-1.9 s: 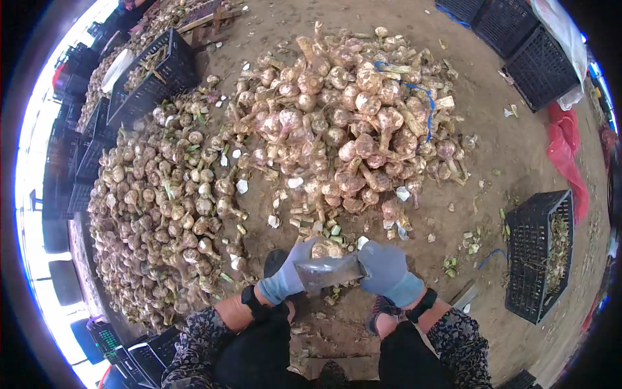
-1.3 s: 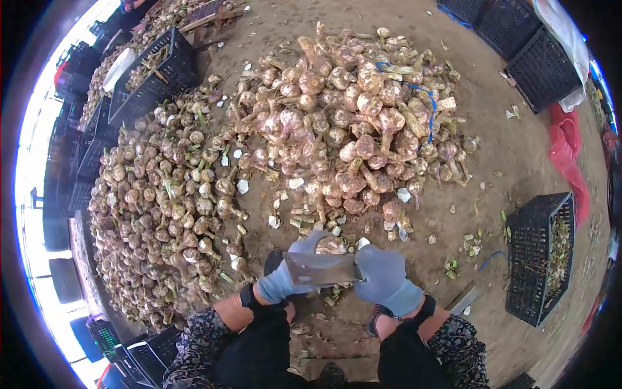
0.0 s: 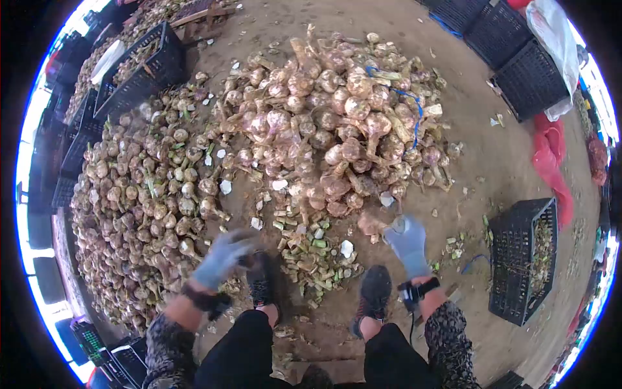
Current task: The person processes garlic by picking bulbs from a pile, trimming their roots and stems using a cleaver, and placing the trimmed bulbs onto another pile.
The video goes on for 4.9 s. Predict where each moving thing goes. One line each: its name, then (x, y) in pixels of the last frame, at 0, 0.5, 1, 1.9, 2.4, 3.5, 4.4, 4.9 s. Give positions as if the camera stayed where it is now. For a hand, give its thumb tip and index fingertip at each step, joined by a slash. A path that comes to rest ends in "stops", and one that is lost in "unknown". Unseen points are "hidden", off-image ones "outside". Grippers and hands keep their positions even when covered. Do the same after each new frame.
steel cleaver: (381, 220) (344, 241) (299, 264) (307, 285) (321, 252) (406, 215) (337, 189) (360, 196)
garlic bulb: (371, 222) (302, 224) (301, 238) (313, 259) hidden hidden hidden hidden
left hand: (251, 252)/(253, 238) (304, 242)/(313, 218) (307, 251)/(309, 222) (322, 282)/(321, 249) (316, 289)/(334, 266) (317, 146)/(316, 110) (301, 234)/(300, 198) (397, 322)/(439, 261)
right hand: (387, 233)/(394, 223) (339, 260)/(344, 250) (341, 271)/(340, 258) (348, 280)/(350, 269) (356, 267)/(358, 259) (397, 249)/(400, 244) (342, 221)/(352, 199) (387, 237)/(389, 230)

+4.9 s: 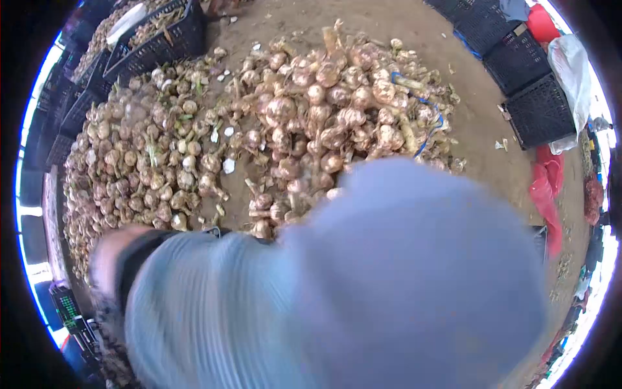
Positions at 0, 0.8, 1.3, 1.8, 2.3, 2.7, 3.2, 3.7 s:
steel cleaver: (365, 194) (401, 212) (376, 222) (311, 258) (320, 262) (392, 208) (374, 215) (326, 243)
garlic bulb: hidden hidden (310, 210) (327, 233) (323, 237) (333, 250) (333, 266) hidden
left hand: (420, 313)/(464, 256) (362, 306)/(393, 253) (314, 230)/(310, 197) (327, 246)/(333, 225) (312, 226)/(330, 232) (337, 283)/(343, 236) (333, 296)/(341, 245) (321, 279)/(339, 266)
right hand: (386, 238)/(389, 232) (381, 238)/(388, 231) (367, 253)/(372, 247) (341, 274)/(348, 256) (347, 264)/(347, 247) (395, 241)/(401, 237) (383, 246)/(388, 240) (353, 267)/(354, 254)

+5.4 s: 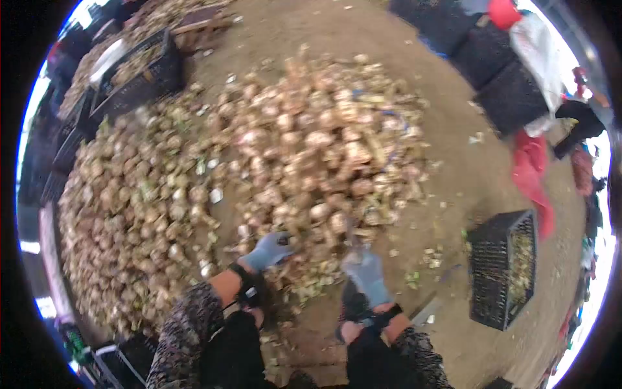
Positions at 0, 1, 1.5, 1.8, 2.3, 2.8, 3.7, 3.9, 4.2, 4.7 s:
steel cleaver: (350, 236) (297, 260) (296, 274) (303, 277) (309, 254) (361, 243) (278, 273) (278, 276) (302, 275) (307, 260)
garlic bulb: hidden (291, 242) (303, 254) (305, 256) (193, 242) (116, 222) hidden hidden hidden hidden
left hand: (290, 249)/(286, 240) (293, 251)/(292, 230) (310, 267)/(308, 254) (319, 278)/(314, 261) (307, 285)/(313, 271) (138, 230)/(121, 218) (293, 272)/(286, 242) (297, 261)/(294, 248) (306, 279)/(295, 253) (304, 291)/(315, 281)
right hand: (345, 263)/(346, 261) (322, 275)/(329, 266) (323, 282)/(325, 270) (336, 270)/(339, 261) (334, 272)/(339, 265) (361, 267)/(366, 264) (311, 282)/(312, 272) (310, 286)/(310, 273) (330, 269)/(332, 259) (327, 277)/(332, 270)

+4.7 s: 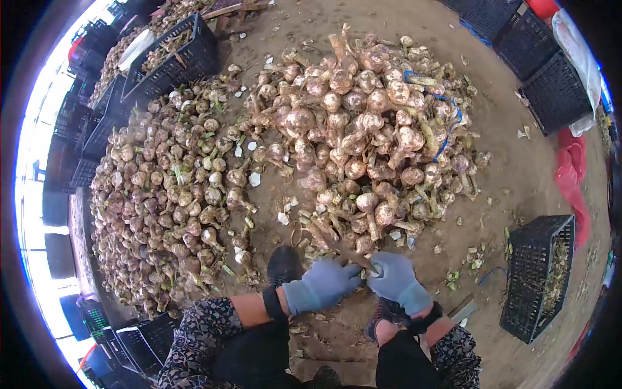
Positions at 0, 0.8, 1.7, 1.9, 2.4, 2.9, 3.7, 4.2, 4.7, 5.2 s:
steel cleaver: (350, 254) (401, 236) (332, 270) (329, 274) (406, 233) (347, 255) (368, 221) (333, 258) (339, 251) (345, 245)
garlic bulb: hidden hidden (345, 251) (344, 254) (337, 266) hidden hidden hidden hidden hidden
garlic bulb: (385, 214) (385, 214) (385, 214) (385, 214) (385, 214) (385, 214) (343, 227) (337, 234) (333, 276) hidden
left hand: (343, 288)/(356, 278) (322, 257)/(331, 238) (353, 265)/(350, 238) (350, 269)/(346, 244) (353, 286)/(350, 254) (329, 278)/(336, 272) (347, 246)/(355, 240) (335, 246)/(352, 229) (343, 293)/(348, 254) (335, 280)/(354, 264)
right hand: (370, 274)/(375, 267) (396, 263)/(403, 260) (364, 283)/(366, 271) (362, 287)/(364, 273) (409, 260)/(413, 255) (377, 272)/(382, 264) (354, 262)/(358, 255) (366, 269)/(368, 256) (395, 251)/(399, 246) (372, 265)/(375, 253)

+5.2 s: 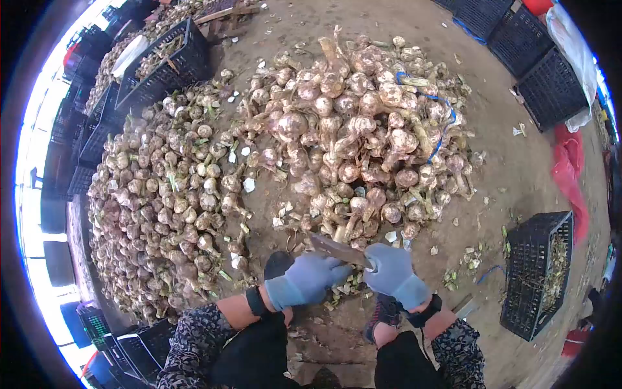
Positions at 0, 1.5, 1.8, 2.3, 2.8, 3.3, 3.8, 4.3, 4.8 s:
steel cleaver: (339, 250) (347, 248) (323, 269) (332, 274) (393, 232) (353, 246) (387, 247) (390, 241) (386, 245)
garlic bulb: hidden (330, 246) (336, 256) (340, 255) (331, 238) (331, 250) (231, 220) hidden hidden
left hand: (330, 285)/(349, 269) (331, 262)/(327, 231) (339, 281)/(341, 253) (347, 268)/(343, 248) (330, 254)/(327, 217) (329, 234)/(345, 236) (212, 215)/(230, 212) (304, 243)/(308, 221) (133, 86)/(111, 91)
right hand: (367, 270)/(369, 257) (366, 272)/(371, 263) (353, 278)/(357, 270) (357, 281)/(358, 270) (403, 258)/(410, 249) (361, 270)/(367, 261) (384, 270)/(392, 268) (384, 270)/(389, 266) (381, 272)/(387, 270)

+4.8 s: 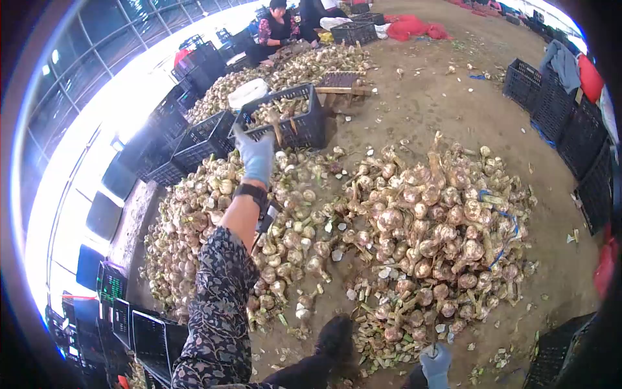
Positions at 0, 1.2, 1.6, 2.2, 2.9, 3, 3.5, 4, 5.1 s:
steel cleaver: (434, 333) (449, 329) (446, 331) (447, 314) (385, 338) (386, 339) (392, 339) (448, 324) (438, 317)
garlic bulb: hidden (397, 280) (404, 283) (423, 328) (401, 325) (400, 325) (406, 324) (404, 336) hidden
left hand: (276, 141)/(251, 133) (374, 283)/(377, 269) (403, 291)/(392, 283) (417, 340)/(425, 314) (398, 338)/(402, 317) (394, 335)/(397, 321) (404, 348)/(408, 317) (404, 350)/(414, 328) (349, 279)/(346, 274)
right hand: (422, 354)/(428, 354) (433, 353)/(437, 351) (431, 352)/(435, 347) (428, 337)/(435, 332) (405, 350)/(411, 339) (406, 350)/(411, 339) (415, 351)/(423, 342) (443, 343)/(448, 341) (430, 343)/(436, 342)

